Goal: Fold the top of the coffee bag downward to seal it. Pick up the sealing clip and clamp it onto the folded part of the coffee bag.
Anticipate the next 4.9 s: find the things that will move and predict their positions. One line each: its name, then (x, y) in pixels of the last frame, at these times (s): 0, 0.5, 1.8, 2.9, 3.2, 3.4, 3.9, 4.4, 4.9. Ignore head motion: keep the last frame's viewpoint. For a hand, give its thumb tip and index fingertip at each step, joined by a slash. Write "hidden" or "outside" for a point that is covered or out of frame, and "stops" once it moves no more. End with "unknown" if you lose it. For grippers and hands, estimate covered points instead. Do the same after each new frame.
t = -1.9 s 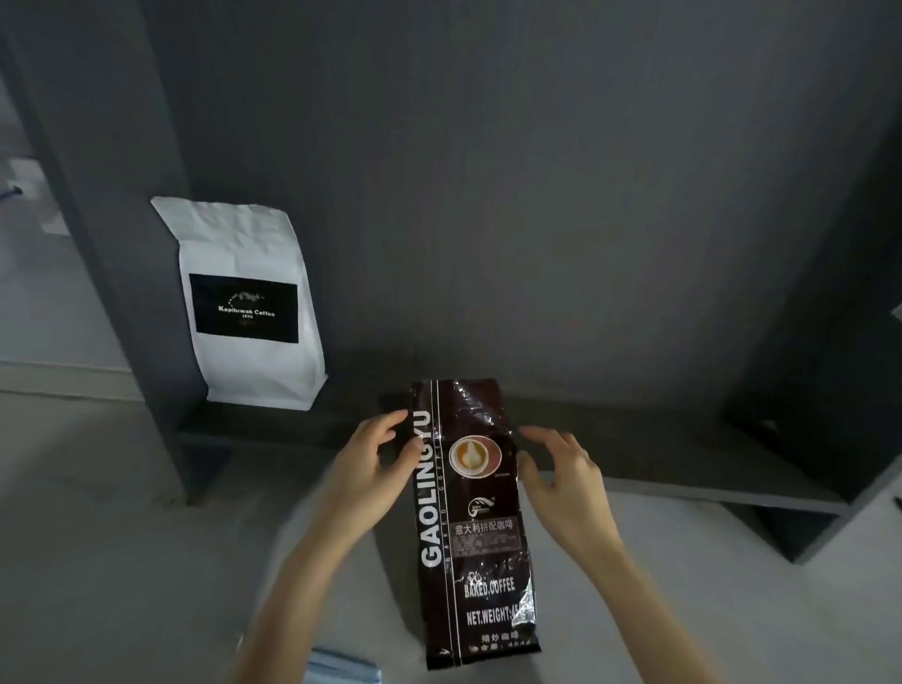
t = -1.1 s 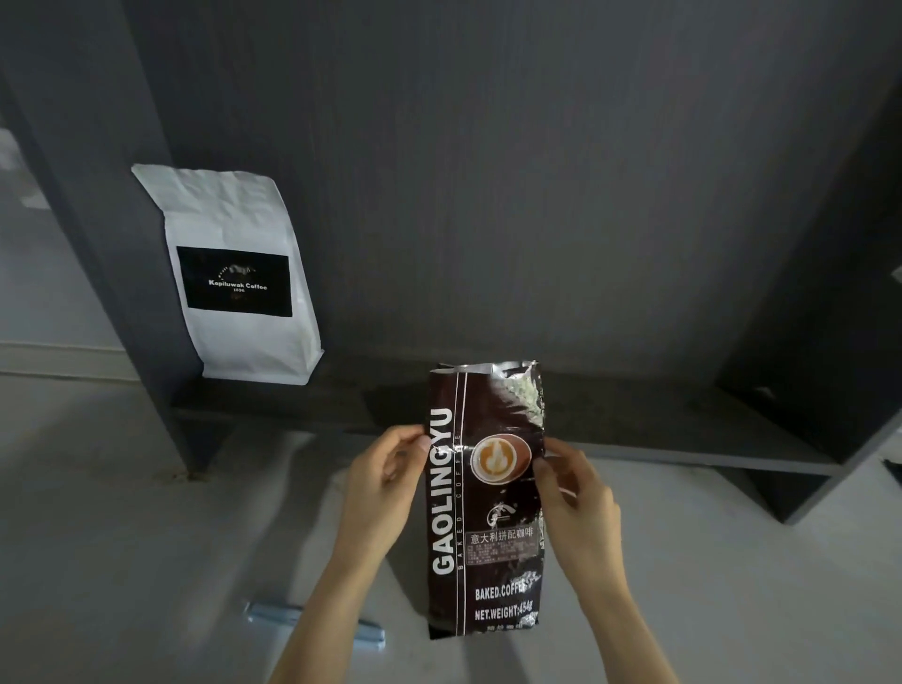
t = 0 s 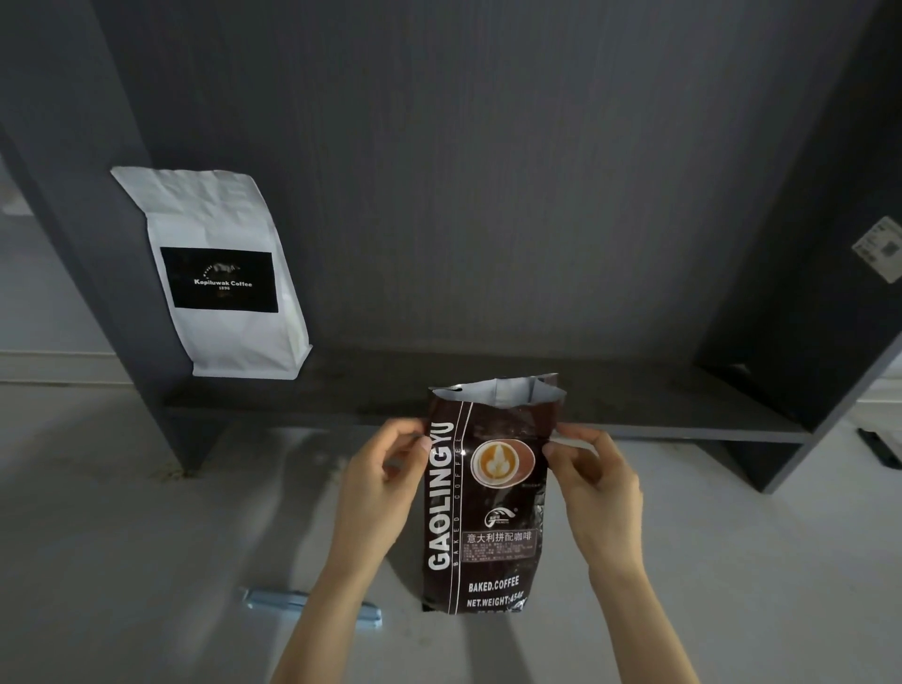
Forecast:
brown coffee bag: (486, 499) (486, 519) (482, 523) (462, 547) (446, 531) (388, 494) (277, 490) (285, 483) (402, 499)
light blue sealing clip: (306, 605) (306, 605) (306, 605) (306, 605) (306, 605) (306, 605) (292, 616) (320, 616) (478, 577)
left hand: (431, 438)/(438, 435) (420, 456)/(438, 446) (436, 489)/(446, 471) (412, 500)/(420, 485) (390, 484)/(396, 473) (327, 460)/(331, 456) (212, 468)/(212, 459) (224, 461)/(217, 456) (348, 460)/(344, 453)
right hand: (547, 443)/(550, 433) (561, 448)/(546, 435) (525, 492)/(528, 466) (505, 503)/(512, 481) (526, 485)/(532, 460) (503, 489)/(498, 485) (324, 625)/(332, 588) (366, 612)/(366, 591) (516, 575)/(506, 565)

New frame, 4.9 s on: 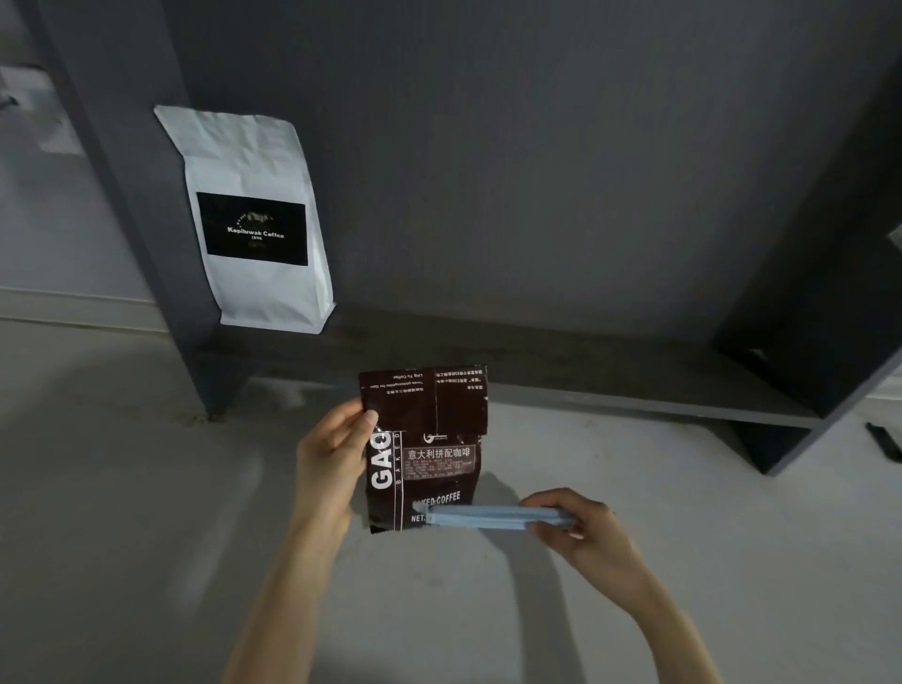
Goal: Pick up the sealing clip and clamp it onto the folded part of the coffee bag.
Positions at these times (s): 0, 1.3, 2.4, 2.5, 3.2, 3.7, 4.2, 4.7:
brown coffee bag: (424, 447) (452, 463) (450, 460) (451, 459) (447, 467) stops
light blue sealing clip: (498, 518) (492, 436) (511, 426) (536, 399) (456, 416) (445, 410) (437, 410) (426, 411)
left hand: (374, 407)/(372, 399) (409, 396)/(433, 437) (409, 404)/(418, 384) (407, 411)/(413, 380) (409, 434)/(377, 375) (407, 436)/(386, 382) (404, 418)/(406, 392) (405, 414)/(408, 390)
right hand: (527, 526)/(519, 514) (522, 458)/(514, 428) (579, 449)/(563, 444) (612, 435)/(591, 429) (516, 417)/(510, 394) (509, 415)/(506, 399) (511, 412)/(511, 381) (424, 407)/(426, 377)

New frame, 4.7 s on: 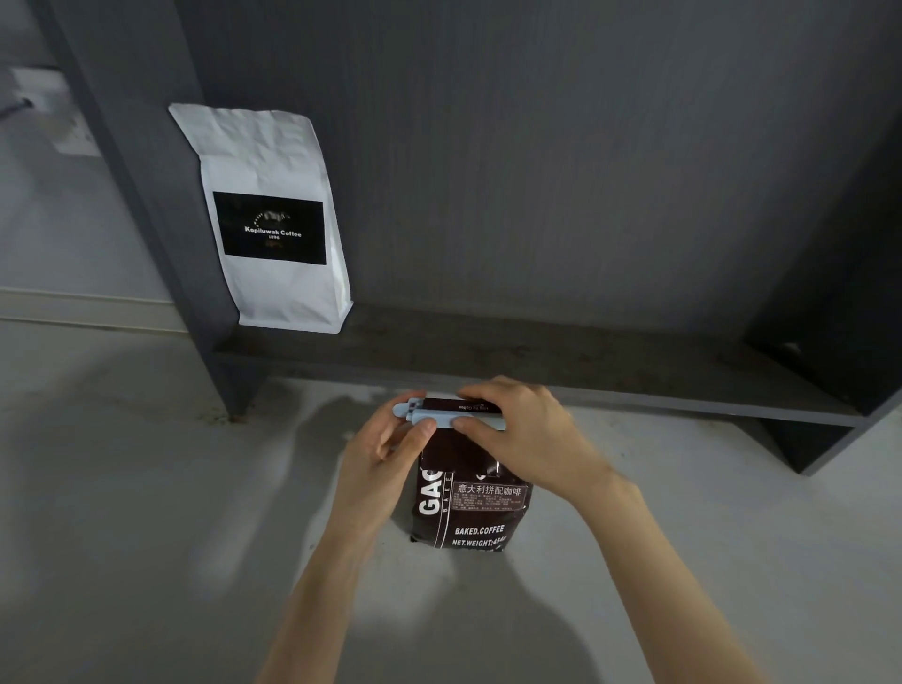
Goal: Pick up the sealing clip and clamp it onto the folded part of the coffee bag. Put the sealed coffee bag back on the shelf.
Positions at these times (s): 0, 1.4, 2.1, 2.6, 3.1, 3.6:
brown coffee bag: (471, 477) (472, 467) (465, 418) (432, 233) (413, 262) (414, 263)
light blue sealing clip: (458, 419) (471, 397) (463, 341) (432, 149) (410, 194) (412, 192)
left hand: (432, 419)/(435, 394) (454, 485)/(434, 414) (432, 453)/(415, 382) (395, 258)/(379, 198) (380, 280)/(364, 245) (385, 280)/(361, 243)
right hand: (451, 411)/(452, 380) (540, 440)/(553, 401) (504, 462)/(506, 411) (466, 275)/(479, 240) (442, 294)/(452, 269) (441, 301)/(451, 272)

